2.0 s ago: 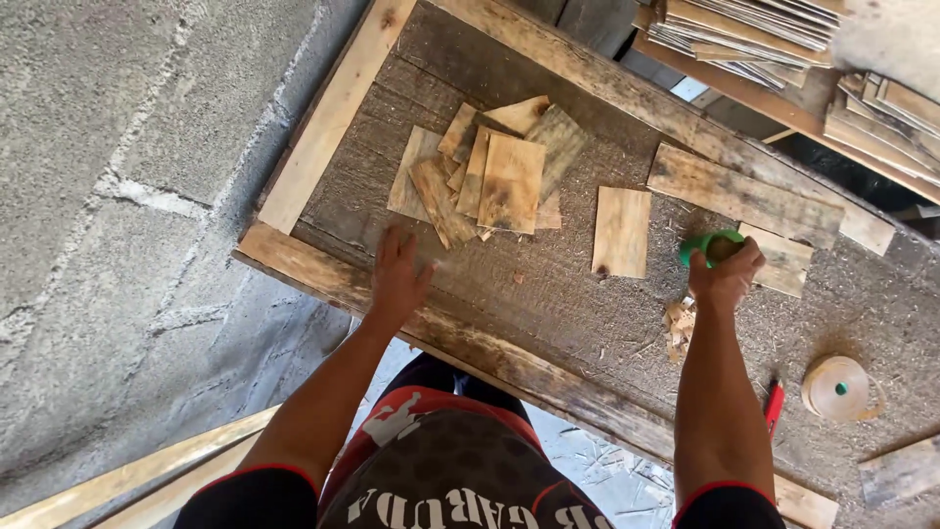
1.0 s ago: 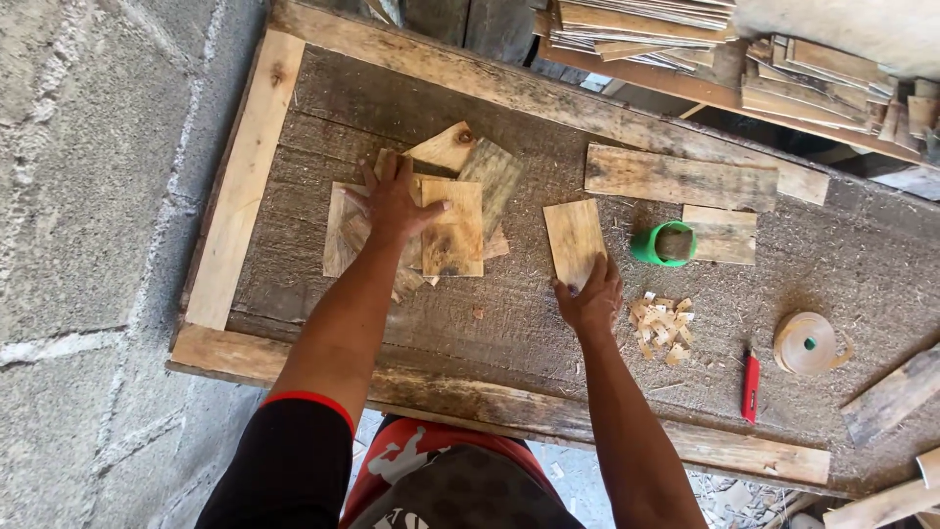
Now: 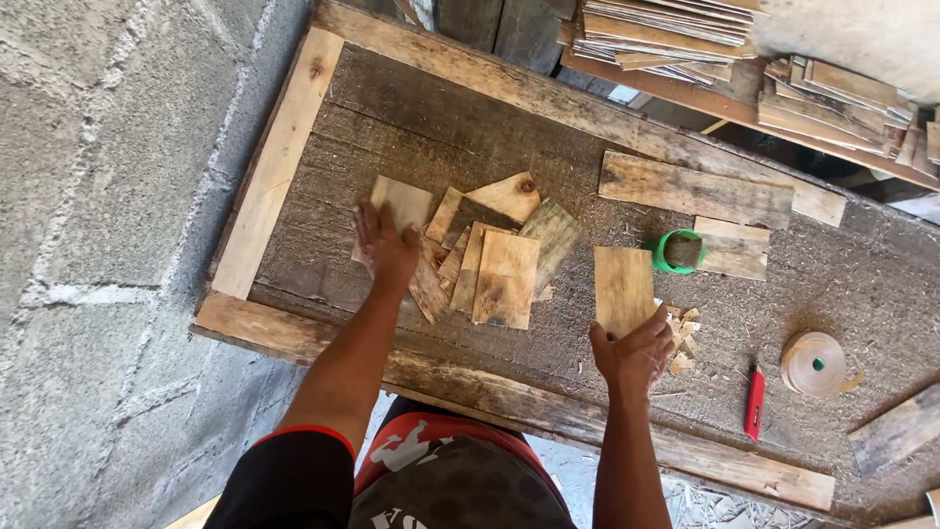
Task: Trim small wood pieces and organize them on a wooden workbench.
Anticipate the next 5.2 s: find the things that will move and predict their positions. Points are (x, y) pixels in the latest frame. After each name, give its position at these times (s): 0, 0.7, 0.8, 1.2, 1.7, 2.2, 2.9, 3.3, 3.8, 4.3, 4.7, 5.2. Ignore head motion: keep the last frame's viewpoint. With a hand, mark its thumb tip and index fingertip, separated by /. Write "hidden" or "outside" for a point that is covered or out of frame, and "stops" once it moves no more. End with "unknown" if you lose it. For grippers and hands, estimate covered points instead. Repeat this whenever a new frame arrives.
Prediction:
yellowish wood piece with corner knot: (624, 289) (536, 263) (525, 244) (495, 228) (441, 147) (397, 113) (379, 87) (368, 76) (368, 75) (367, 73) (366, 73) (367, 81)
gray-beige rectangular wood piece: (394, 217) (405, 235) stops
left hand: (407, 224)/(378, 202) (497, 250)/(492, 230) (477, 248)/(472, 234) (452, 235)/(445, 217) (366, 160)/(366, 153) (325, 119)/(332, 84) (343, 99)/(342, 70) (360, 116)/(341, 68) (359, 122)/(345, 71) (360, 119)/(344, 70) (360, 118)/(343, 68) (361, 114)/(343, 77)
right hand: (594, 331)/(670, 308) (549, 314)/(603, 241) (554, 301)/(626, 237) (542, 248)/(551, 225) (484, 169)/(491, 150) (441, 137)/(449, 120) (425, 120)/(436, 106) (407, 114)/(423, 97) (394, 128)/(422, 97) (395, 129)/(431, 85) (397, 133)/(429, 87) (405, 183)/(424, 137)

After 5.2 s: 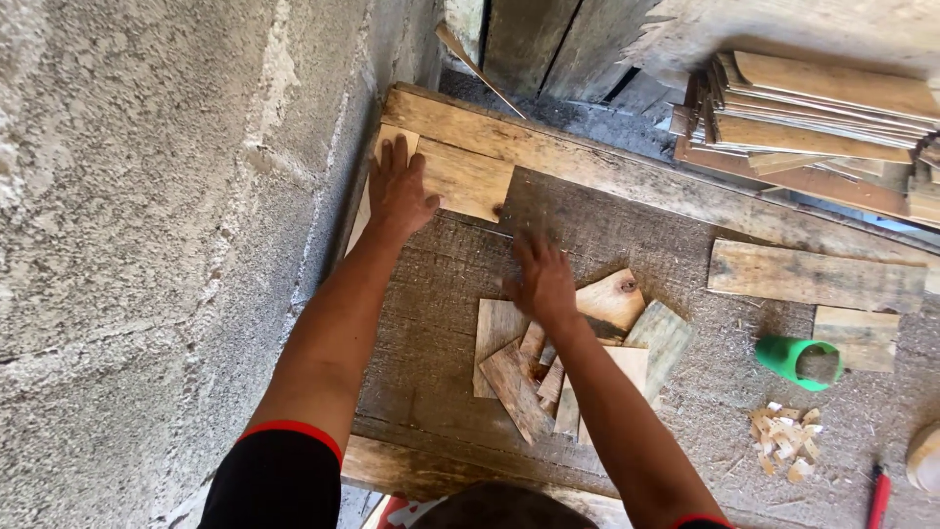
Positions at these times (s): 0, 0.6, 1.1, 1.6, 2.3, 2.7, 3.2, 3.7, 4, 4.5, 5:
gray-beige rectangular wood piece: (501, 342) (501, 342) (510, 330) (512, 340) (503, 239) (499, 253) (504, 267) (500, 272) (501, 278) (500, 306) (479, 245)
left hand: (439, 198)/(417, 155) (448, 201)/(422, 156) (483, 334)/(476, 322) (494, 359)/(477, 327) (444, 281)/(439, 262) (454, 249)/(434, 230) (451, 239)/(452, 239) (453, 242)/(455, 244) (445, 241)/(448, 247) (488, 289)/(484, 280) (461, 257)/(453, 257)
right hand: (499, 282)/(519, 231) (536, 376)/(547, 329) (547, 332)/(543, 296) (546, 316)/(539, 310) (537, 265)/(541, 264) (539, 265)/(541, 260) (552, 267)/(550, 261) (546, 275)/(546, 270) (550, 275)/(549, 268) (548, 266)/(543, 244) (539, 275)/(541, 260)

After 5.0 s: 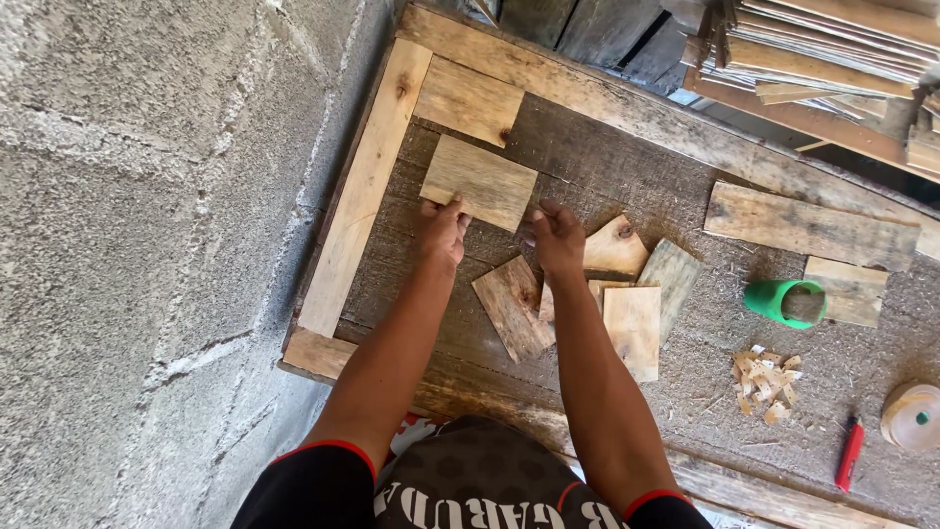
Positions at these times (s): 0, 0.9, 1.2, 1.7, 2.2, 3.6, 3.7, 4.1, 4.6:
gray-beige rectangular wood piece: (479, 182) (495, 182) stops
streaked wood piece with reddish knot: (511, 309) (511, 309) (511, 309) (511, 309) (511, 309) (517, 292) (510, 274) (466, 255) (454, 260)
left hand: (460, 195)/(452, 195) (448, 202)/(439, 185) (448, 201)/(443, 188) (448, 199)/(442, 189) (449, 202)/(443, 190) (422, 274)/(431, 271) (419, 269)/(431, 263) (416, 255)/(411, 239) (396, 257)/(405, 249)
right hand: (535, 214)/(538, 202) (535, 197)/(544, 192) (536, 201)/(544, 197) (535, 202)/(544, 196) (535, 204)/(545, 194) (554, 270)/(549, 269) (560, 258)/(557, 256) (513, 267)/(510, 260) (511, 270)/(506, 260)

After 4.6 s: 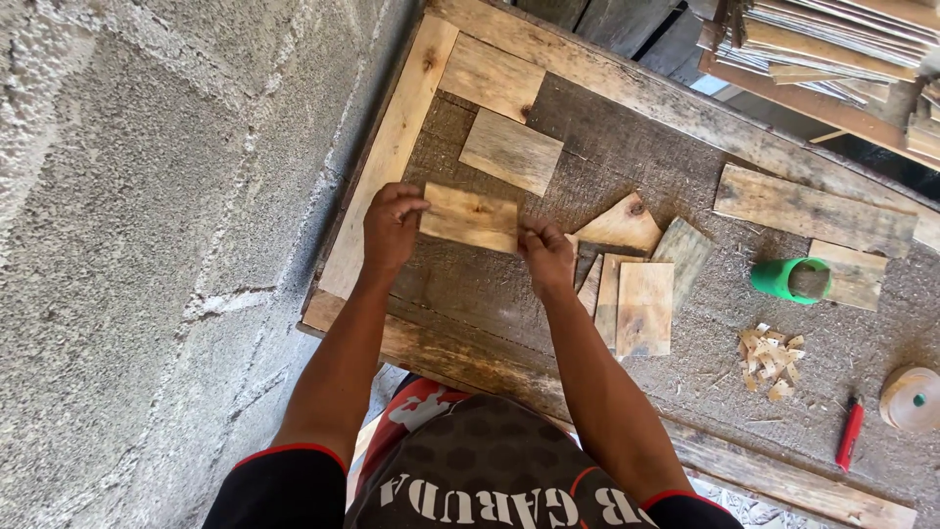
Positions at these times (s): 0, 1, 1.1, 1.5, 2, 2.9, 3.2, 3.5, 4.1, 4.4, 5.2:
streaked wood piece with reddish knot: (470, 217) (462, 213) (462, 212) (457, 196) (453, 182) stops
left hand: (415, 210)/(425, 201) (396, 197)/(407, 166) (397, 195)/(407, 165) (400, 188)/(407, 162) (428, 205)/(409, 156) (432, 212)/(408, 155) (432, 210)/(408, 154) (430, 209)/(407, 153) (430, 208)/(408, 154) (430, 209)/(408, 156) (433, 211)/(404, 146)
right hand: (524, 232)/(520, 223) (487, 254)/(497, 208) (486, 253)/(496, 207) (475, 238)/(493, 187) (469, 226)/(491, 172) (471, 223)/(497, 177) (471, 225)/(495, 178) (470, 224)/(493, 179) (468, 222)/(491, 177) (472, 219)/(493, 176) (534, 194)/(556, 151)

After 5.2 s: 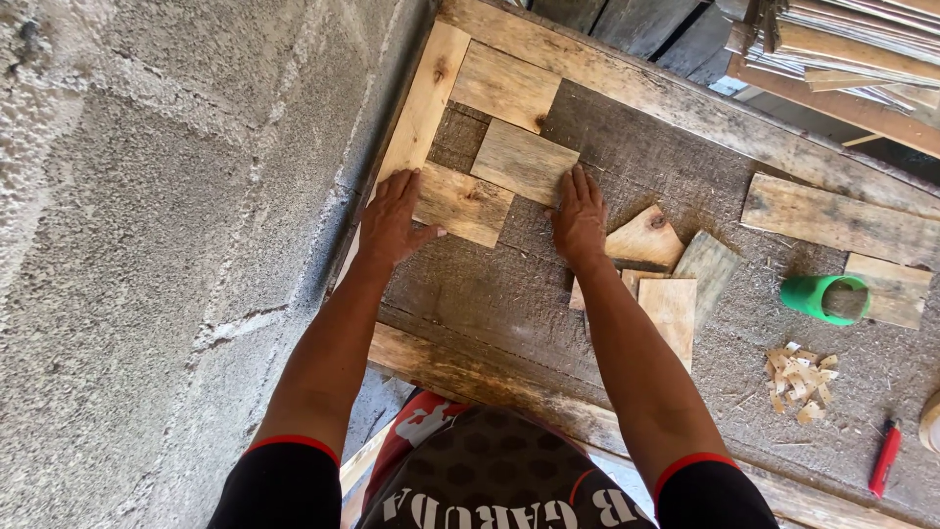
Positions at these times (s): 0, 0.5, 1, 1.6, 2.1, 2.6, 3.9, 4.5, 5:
gray-beige rectangular wood piece: (524, 163) (524, 164) (524, 162) (518, 143) stops
orange wood piece with dark stain: (667, 319) (667, 319) (667, 319) (667, 319) (682, 343) (696, 354) (472, 274) stops
left hand: (443, 234)/(413, 169) (443, 236)/(413, 170) (442, 237)/(412, 171) (442, 220)/(400, 163) (532, 328)/(518, 302) (535, 360)/(522, 333) (429, 267)/(425, 253) (432, 268)/(427, 249) (441, 281)/(429, 251)
right hand: (547, 213)/(570, 169) (555, 207)/(570, 167) (559, 209)/(573, 167) (617, 313)/(665, 260) (627, 368)/(703, 330) (677, 364)/(723, 341) (519, 282)/(524, 270) (517, 281)/(530, 264) (513, 285)/(522, 270)

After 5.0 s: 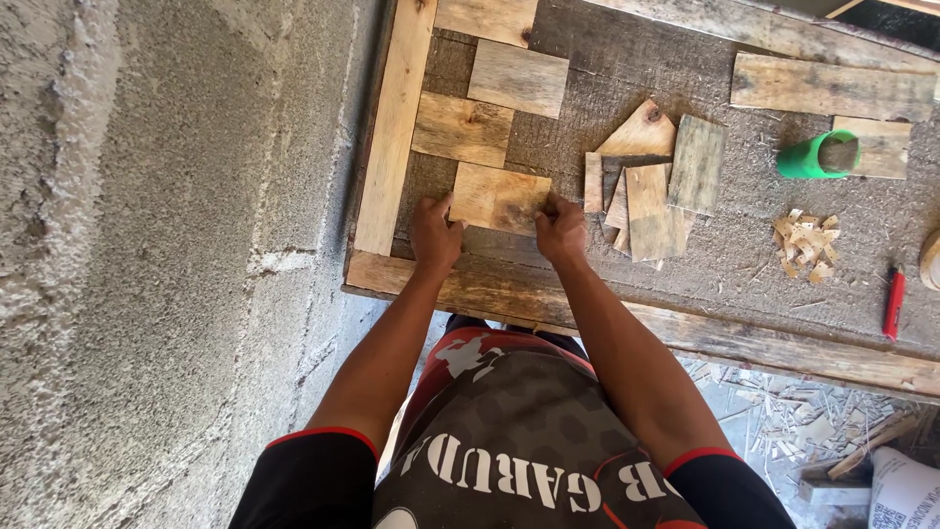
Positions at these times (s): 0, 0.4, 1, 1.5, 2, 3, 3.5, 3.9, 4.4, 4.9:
two-tone tan and gray wood piece: (654, 213) (654, 213) (654, 213) (654, 213) (654, 213) (682, 217) (711, 221) stops
narrow wood strip: (593, 182) (593, 182) (593, 182) (593, 182) (593, 182) hidden hidden (661, 184) (654, 195) (654, 195)
dark gray stained wood piece: (613, 172) (613, 172) (613, 172) (613, 172) (613, 172) (617, 199) (619, 212) stops
left hand: (466, 225)/(451, 197) (465, 224)/(451, 196) (464, 226)/(450, 196) (463, 226)/(451, 196) (464, 227)/(452, 196) (491, 287)/(483, 267) (498, 291)/(485, 269) (499, 292)/(484, 265) stops
right hand: (538, 214)/(543, 201) (537, 216)/(548, 197) (537, 215)/(547, 198) (538, 215)/(544, 202) (538, 214)/(547, 198) (616, 216)/(605, 184) (622, 220)/(631, 186) (617, 233)/(636, 181) (652, 254)/(715, 202) (662, 259)/(735, 228)

